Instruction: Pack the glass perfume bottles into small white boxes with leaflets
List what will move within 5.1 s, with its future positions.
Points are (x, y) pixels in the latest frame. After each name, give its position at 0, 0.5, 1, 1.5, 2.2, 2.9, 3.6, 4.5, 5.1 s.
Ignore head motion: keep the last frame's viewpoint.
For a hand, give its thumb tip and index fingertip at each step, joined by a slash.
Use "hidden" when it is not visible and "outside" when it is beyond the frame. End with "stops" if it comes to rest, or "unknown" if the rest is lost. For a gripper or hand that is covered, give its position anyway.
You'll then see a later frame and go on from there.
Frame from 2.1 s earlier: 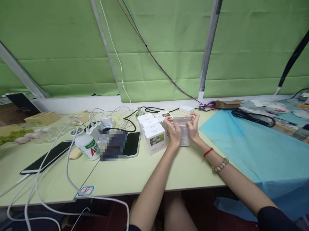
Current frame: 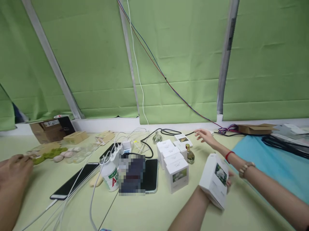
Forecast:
white perfume box with dark green picture: (215, 180) (217, 179) (219, 178) (221, 177) (218, 172) stops
round glass perfume bottle with silver top: (157, 137) (157, 137) (158, 141) (181, 132) (226, 155) (220, 165) hidden hidden hidden
right hand: (197, 133)/(194, 132) (157, 138)/(152, 129) (161, 142)/(157, 139) (182, 132)/(180, 126) (226, 156)/(218, 143) (219, 167)/(214, 159) (229, 167)/(226, 159) (220, 151)/(218, 148) (218, 160)/(212, 155)

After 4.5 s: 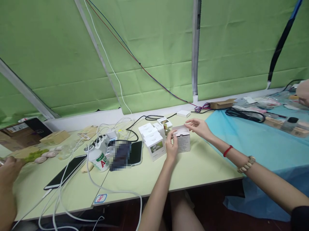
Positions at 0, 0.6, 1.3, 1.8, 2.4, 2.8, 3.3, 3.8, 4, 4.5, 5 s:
white perfume box with dark green picture: (182, 141) (182, 141) (183, 141) (183, 141) (183, 142) (184, 140) (180, 134) (181, 135) (180, 135) (179, 137) (156, 149)
white perfume box with yellow-green picture: (156, 146) (156, 146) (156, 146) (156, 146) (156, 146) (156, 146) (156, 143) (153, 139) (151, 132) (146, 127) (144, 127)
closed white perfume box: (151, 135) (151, 135) (151, 135) (151, 135) (151, 135) (151, 135) (150, 133) (148, 130) (146, 126) (143, 122) (142, 124)
closed white perfume box: (148, 131) (148, 131) (148, 131) (148, 131) (148, 131) (148, 131) (147, 129) (145, 127) (143, 123) (140, 120) (139, 121)
closed white perfume box: (145, 127) (145, 127) (145, 127) (145, 127) (145, 127) (145, 127) (144, 127) (143, 125) (140, 122) (138, 118) (136, 119)
left hand: (174, 135)/(176, 132) (178, 136)/(180, 136) (183, 139)/(179, 137) (183, 139)/(179, 138) (186, 139)/(181, 136) (185, 142)/(179, 132) (160, 153)/(155, 133) (149, 145)/(152, 130) (148, 138)/(150, 126) (150, 129)/(146, 121) (162, 154)/(156, 153)
right hand: (184, 125)/(185, 124) (183, 132)/(181, 130) (185, 132)/(182, 131) (187, 132)/(180, 132) (186, 137)/(179, 134) (184, 142)/(182, 132) (181, 141)/(185, 135) (183, 144)/(187, 140) (183, 144)/(186, 141) (181, 146)/(183, 136) (170, 168)/(162, 148)

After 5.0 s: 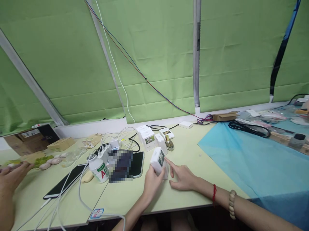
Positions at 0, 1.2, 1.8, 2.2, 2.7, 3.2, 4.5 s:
white perfume box with dark green picture: (158, 161) (150, 141) stops
empty white perfume box with picture: (167, 133) (167, 133) (167, 133) (167, 133) (167, 133) (164, 134) (182, 136)
white perfume box with red picture: (161, 142) (157, 146) (158, 145) (155, 148) stops
left hand: (164, 167)/(158, 166) (159, 149)/(152, 142) (156, 151)/(157, 148) (166, 155)/(168, 154) (176, 152)/(176, 153) (175, 149)/(175, 149) (178, 147)/(176, 151)
right hand: (172, 182)/(165, 160) (163, 163)/(159, 158) (160, 150)/(163, 150) (170, 140)/(171, 142) (176, 140)/(175, 139) (171, 142)/(169, 143) (180, 128)/(178, 131)

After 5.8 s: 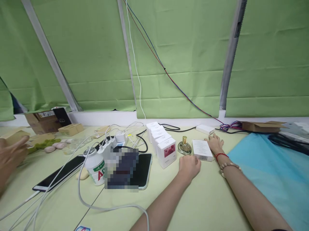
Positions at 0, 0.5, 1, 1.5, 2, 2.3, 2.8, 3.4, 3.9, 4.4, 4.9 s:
empty white perfume box with picture: (202, 150) (202, 150) (202, 150) (202, 150) (202, 150) (201, 147) (201, 158) (198, 156) (192, 153) (195, 146) (195, 146)
white folded paper insert: (205, 129) (205, 129) (205, 129) (205, 129) (206, 129) (205, 134) (206, 142) (203, 141) (201, 141) hidden hidden
left hand: (197, 159)/(194, 164) (195, 159)/(193, 164) (195, 158)/(193, 163) (196, 158)/(193, 163) (201, 156)/(198, 162) (205, 160)/(206, 155) (201, 162)/(198, 160) (202, 164)/(199, 169) (184, 140)/(195, 147) (189, 151)/(192, 149) (197, 151)/(184, 139)
right hand: (206, 138)/(208, 138) (203, 138)/(208, 131) (202, 137)/(207, 128) (201, 137)/(205, 131) (202, 136)/(203, 133) (205, 138)/(203, 137) (206, 152)/(204, 144) (210, 150)/(205, 144) (203, 154)/(198, 151) (218, 143)/(218, 141) (197, 144)/(191, 140)

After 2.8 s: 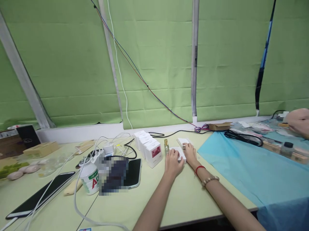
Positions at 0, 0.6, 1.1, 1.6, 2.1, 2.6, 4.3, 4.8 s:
empty white perfume box with picture: (178, 153) (177, 152) (171, 149) (174, 145) (174, 144) (173, 145) (173, 149) (173, 150)
white folded paper insert: (183, 142) (181, 142) (172, 146) stops
left hand: (180, 157)/(178, 156) (181, 159)/(180, 164) (166, 142)/(175, 147) (171, 151)/(173, 149) (176, 148)/(167, 142) (181, 154)/(167, 143) unknown
right hand: (185, 150)/(183, 145) (186, 148)/(183, 144) (179, 149)/(176, 148) (188, 140)/(188, 139) (175, 143)/(172, 142) (178, 142)/(171, 143) (174, 144)/(174, 138) (173, 145)/(174, 138)

